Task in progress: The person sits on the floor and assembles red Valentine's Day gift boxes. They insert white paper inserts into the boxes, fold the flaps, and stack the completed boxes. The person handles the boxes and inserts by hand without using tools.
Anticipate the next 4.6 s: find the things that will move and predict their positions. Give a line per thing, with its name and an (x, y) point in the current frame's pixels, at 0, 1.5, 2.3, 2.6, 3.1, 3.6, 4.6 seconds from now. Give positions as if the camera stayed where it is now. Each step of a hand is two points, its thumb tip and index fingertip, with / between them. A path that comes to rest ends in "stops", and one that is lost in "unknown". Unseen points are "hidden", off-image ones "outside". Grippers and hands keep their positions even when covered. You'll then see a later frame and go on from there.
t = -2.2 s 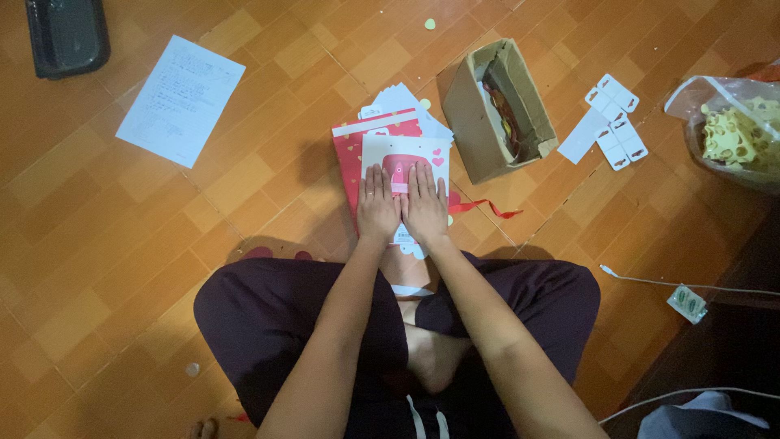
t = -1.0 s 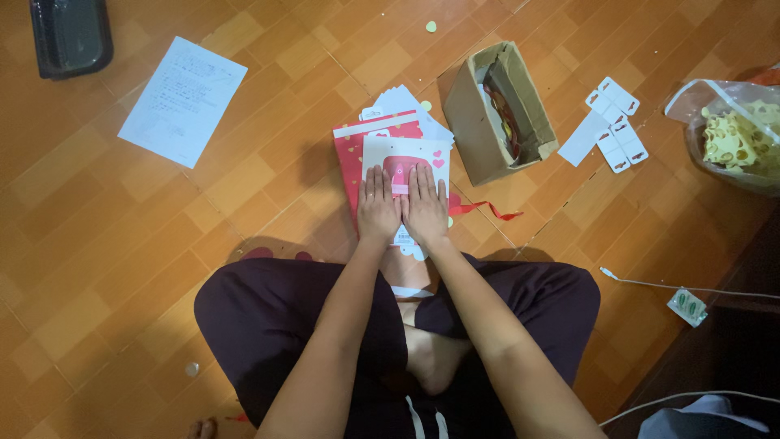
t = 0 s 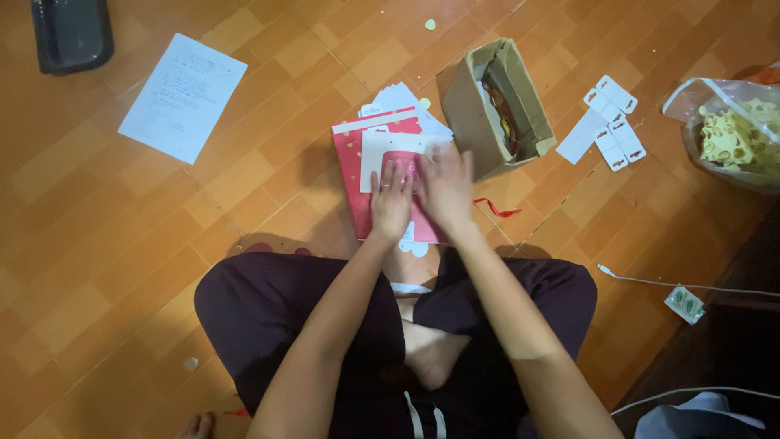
white gift bag with pink suitcase print: (405, 180) (396, 180) (377, 158) (381, 173) (376, 157) (384, 172) (383, 173)
stack of flat red gift bags: (372, 165) (368, 157) (365, 116) (376, 149) (343, 143) (374, 175) (372, 218)
left hand: (404, 194)/(406, 171) (368, 170)/(328, 166) (351, 139)/(340, 115) (360, 162)/(358, 140) (391, 126)/(400, 105) (409, 209)/(406, 187) (404, 201)/(405, 193)
right hand: (422, 184)/(425, 156) (422, 175)/(427, 174) (412, 159)/(422, 136) (410, 179)/(411, 171) (417, 204)/(416, 188) (380, 241)/(372, 228) (403, 211)/(405, 200)

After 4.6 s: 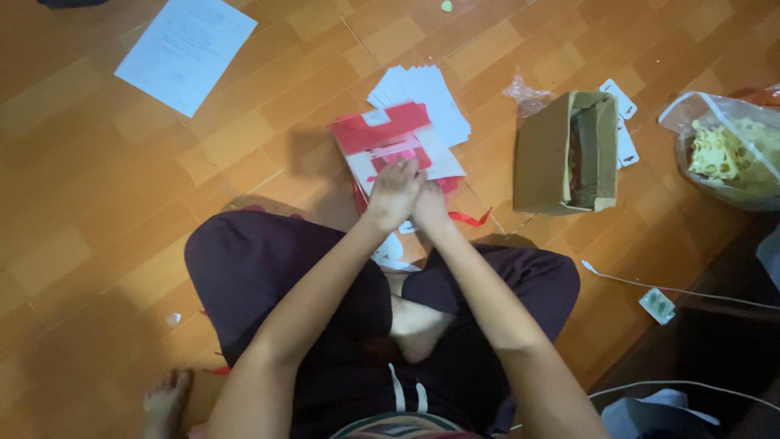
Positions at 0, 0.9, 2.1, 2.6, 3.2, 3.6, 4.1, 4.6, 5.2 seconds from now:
white gift bag with pink suitcase print: (396, 156) (411, 132) (393, 139) (396, 141) (397, 146) (402, 150) (414, 157) (426, 156) (431, 171)
white card insert: hidden hidden (465, 112) (464, 107) (466, 113) (488, 103) (437, 128) (419, 163) (411, 175)
left hand: (416, 185)/(417, 178) (416, 173)/(436, 150) (388, 149)/(395, 139) (390, 153)/(400, 145) (393, 144)/(399, 137) (382, 139)/(390, 140) (377, 130)/(383, 115) (364, 185)/(387, 139) (367, 197)/(387, 153)
right hand: (409, 198)/(412, 186) (403, 179)/(405, 170) (470, 129)/(482, 130) (441, 137)/(483, 114) (455, 140)/(477, 126) (502, 127)/(504, 111) (455, 150)/(450, 137) (452, 149)/(453, 147) (427, 170)/(425, 152)

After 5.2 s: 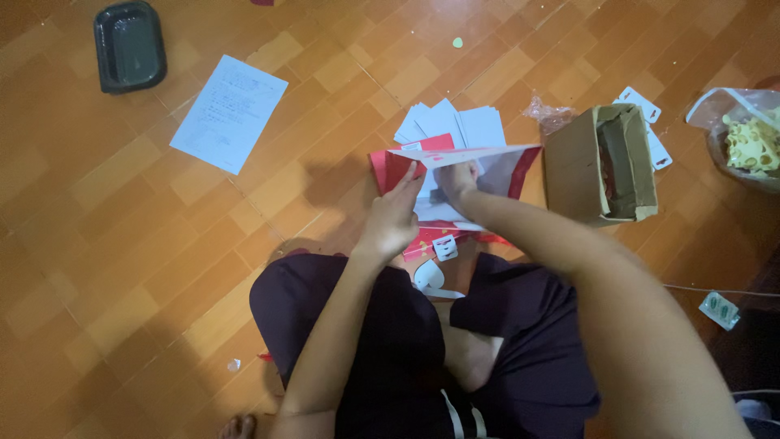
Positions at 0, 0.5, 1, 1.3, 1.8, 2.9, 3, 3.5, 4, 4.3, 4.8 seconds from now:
white gift bag with pink suitcase print: (461, 185) (463, 186) (457, 160) (465, 145) (444, 151) (314, 164) stops
red Valentine's gift bag with gold hearts: (427, 234) (427, 234) (427, 234) (427, 234) (427, 234) (427, 234) (427, 234) (427, 172) (428, 165) (437, 164) (448, 176)
white card insert: (439, 193) (442, 182) (446, 166) hidden hidden hidden hidden hidden hidden hidden hidden
left hand: (406, 215)/(421, 173) (398, 210)/(410, 164) (424, 192)/(386, 114) (434, 183)/(404, 107) (414, 189)/(402, 163) (316, 177)/(279, 170) (352, 176)/(321, 151) (417, 218)/(420, 202) (421, 220)/(421, 216) (441, 204)/(441, 199) (459, 213)/(471, 190)
right hand: (455, 186)/(450, 169) (424, 198)/(425, 201) (552, 171)/(576, 88) (486, 167)/(505, 119) (462, 175)/(468, 157) (461, 185)/(469, 167) (464, 186)/(470, 168) (476, 186)/(474, 178) (474, 187)/(472, 179) (435, 218)/(438, 209) (419, 195)/(416, 180)

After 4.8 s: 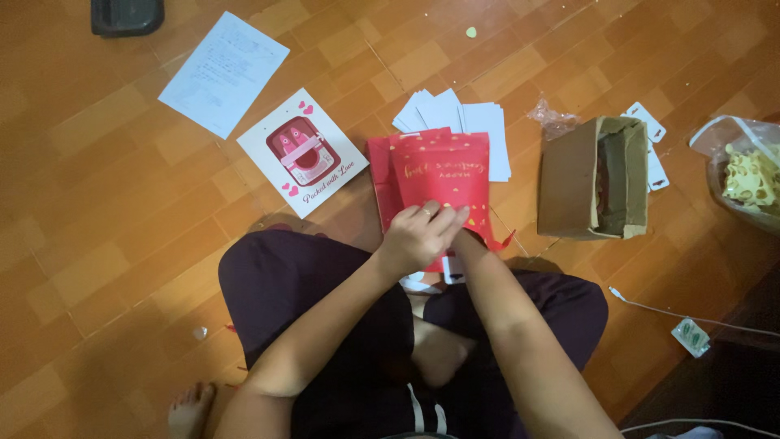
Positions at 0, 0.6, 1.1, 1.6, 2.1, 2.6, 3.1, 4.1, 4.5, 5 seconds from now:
red Valentine's gift bag with gold hearts: (441, 189) (443, 173) (448, 200) (435, 194) (430, 200) (442, 180) (442, 209) (449, 203) (452, 213) (448, 212)
white card insert: (486, 137) (486, 137) (486, 137) (485, 135) (490, 136) (518, 166) (445, 158) (438, 212) (435, 210) (418, 214)
left hand: (449, 225)/(464, 204) (416, 150)/(426, 137) (396, 186)/(413, 181) (386, 181)/(396, 189) (385, 183)/(395, 189) (452, 189)/(437, 151) (427, 181)/(429, 178) (397, 219)/(402, 172) (388, 240)/(409, 187) (382, 249)/(396, 190)
right hand: (415, 193)/(413, 177) (412, 213)/(412, 203) (541, 114)/(539, 126) (466, 171)/(504, 144) (491, 169)/(508, 151) (520, 174)/(517, 157) (491, 171)/(509, 132) (484, 242)/(487, 223) (468, 197)/(469, 200) (424, 192)/(409, 183)

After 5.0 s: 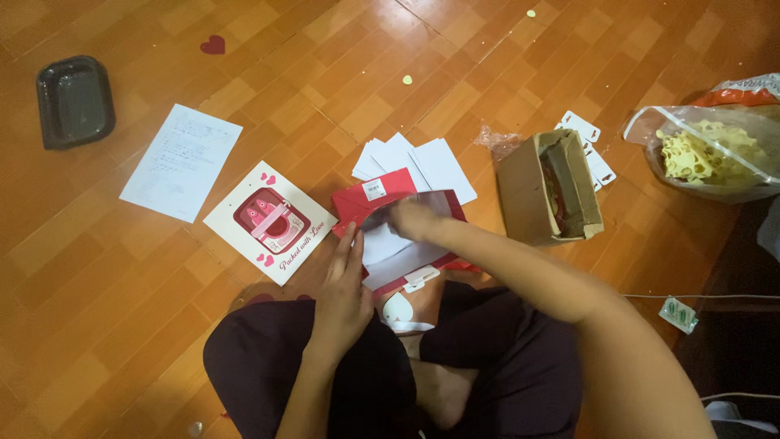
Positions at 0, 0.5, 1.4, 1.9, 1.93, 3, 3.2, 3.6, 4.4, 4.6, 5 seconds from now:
red Valentine's gift bag with gold hearts: (412, 241) (404, 244) (406, 224) (406, 206) (406, 204) (401, 204) (405, 198) (404, 183) (393, 186) (401, 180) (400, 175)
left hand: (358, 290)/(358, 232) (352, 285)/(349, 224) (366, 261)/(361, 207) (380, 250)/(338, 181) (378, 249)/(343, 186) (377, 229)/(365, 218) (375, 223)/(367, 212) (366, 210)/(353, 199) (356, 198)/(365, 190) (354, 196)/(362, 190) (361, 201)/(357, 192)
right hand: (391, 226)/(376, 220) (393, 245)/(384, 208) (421, 247)/(406, 217) (448, 228)/(474, 141) (443, 229)/(464, 149) (426, 225)/(436, 205) (430, 225)/(436, 205) (442, 211)/(445, 202) (447, 233)/(439, 225) (453, 223)/(445, 225) (435, 207)/(433, 207)

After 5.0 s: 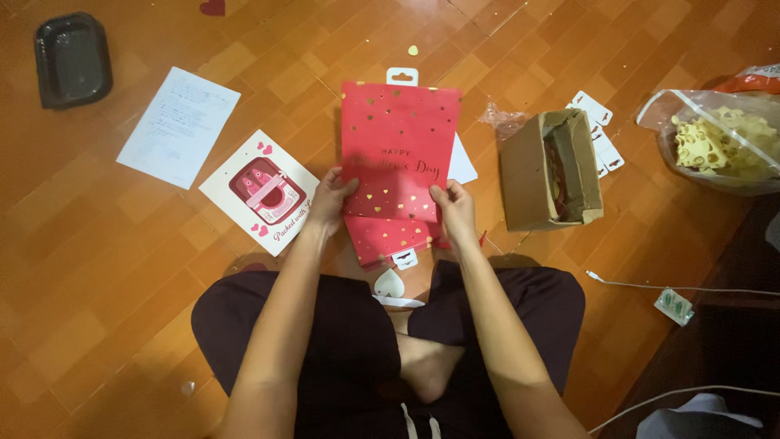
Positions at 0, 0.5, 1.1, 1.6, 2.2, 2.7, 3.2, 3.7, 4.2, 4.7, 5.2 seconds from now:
red Valentine's gift bag with gold hearts: (396, 152) (290, 165) (259, 190) stops
red Valentine's gift bag with gold hearts: (388, 237) (388, 237) (377, 206) (407, 198) (430, 202) (422, 205) (414, 198) (420, 194) (398, 192) (380, 155) (403, 134)
left hand: (355, 179)/(352, 169) (269, 196)/(253, 192) (359, 220)/(330, 215) (381, 214)/(353, 191) (401, 260)/(407, 217) (397, 260)/(404, 224) (403, 237)/(403, 232) (409, 234)/(420, 220) (387, 204)/(401, 184) (372, 205)/(380, 195) (376, 200)/(382, 190)
right hand: (431, 187)/(429, 187) (424, 190)/(423, 181) (412, 215)/(425, 213) (430, 217)/(440, 216) (439, 220)/(454, 211) (441, 217)/(454, 208) (454, 210)/(464, 202) (413, 225)/(418, 220) (388, 214)/(384, 213) (474, 156)/(462, 168) (446, 188)/(474, 148)

